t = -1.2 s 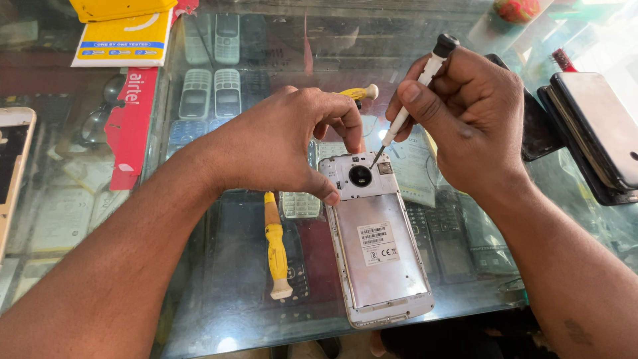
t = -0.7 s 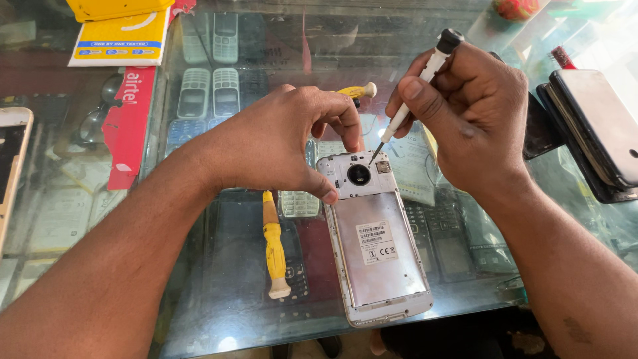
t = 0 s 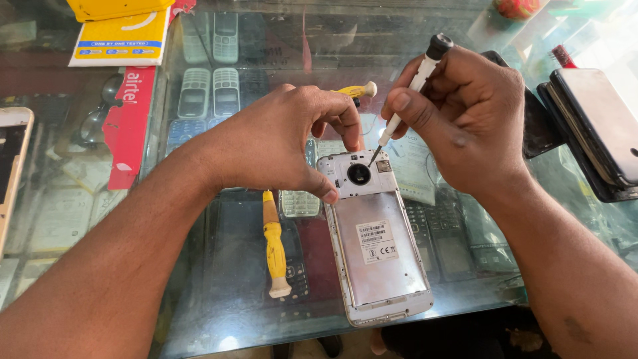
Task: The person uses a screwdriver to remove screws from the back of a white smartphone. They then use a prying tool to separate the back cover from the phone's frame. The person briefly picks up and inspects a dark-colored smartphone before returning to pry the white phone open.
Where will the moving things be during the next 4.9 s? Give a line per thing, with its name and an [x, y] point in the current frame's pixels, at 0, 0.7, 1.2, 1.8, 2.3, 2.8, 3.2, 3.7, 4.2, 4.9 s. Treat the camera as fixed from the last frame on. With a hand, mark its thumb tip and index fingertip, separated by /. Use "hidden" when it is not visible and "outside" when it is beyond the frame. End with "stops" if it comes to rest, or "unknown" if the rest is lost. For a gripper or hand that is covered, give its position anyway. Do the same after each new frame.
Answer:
right hand: [392, 98]/[402, 98] [401, 108]/[431, 23] [387, 122]/[417, 28] [372, 143]/[412, 31] [369, 139]/[415, 21] [370, 139]/[416, 24] [376, 135]/[414, 24] [375, 133]/[418, 21] [378, 135]/[419, 24] [373, 131]/[415, 15]

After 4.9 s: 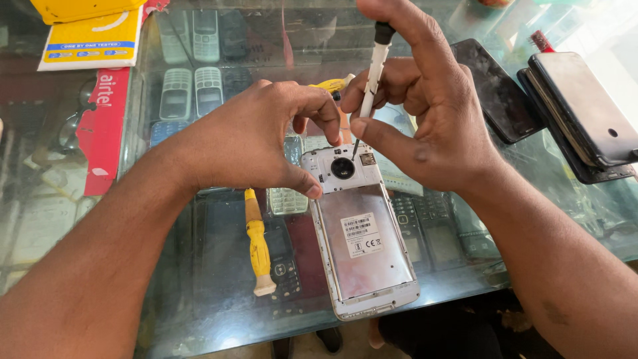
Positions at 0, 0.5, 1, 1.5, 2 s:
right hand: [346, 126]/[375, 7] [341, 137]/[369, 23] [348, 138]/[364, 37] [356, 131]/[374, 39] [360, 127]/[377, 29]

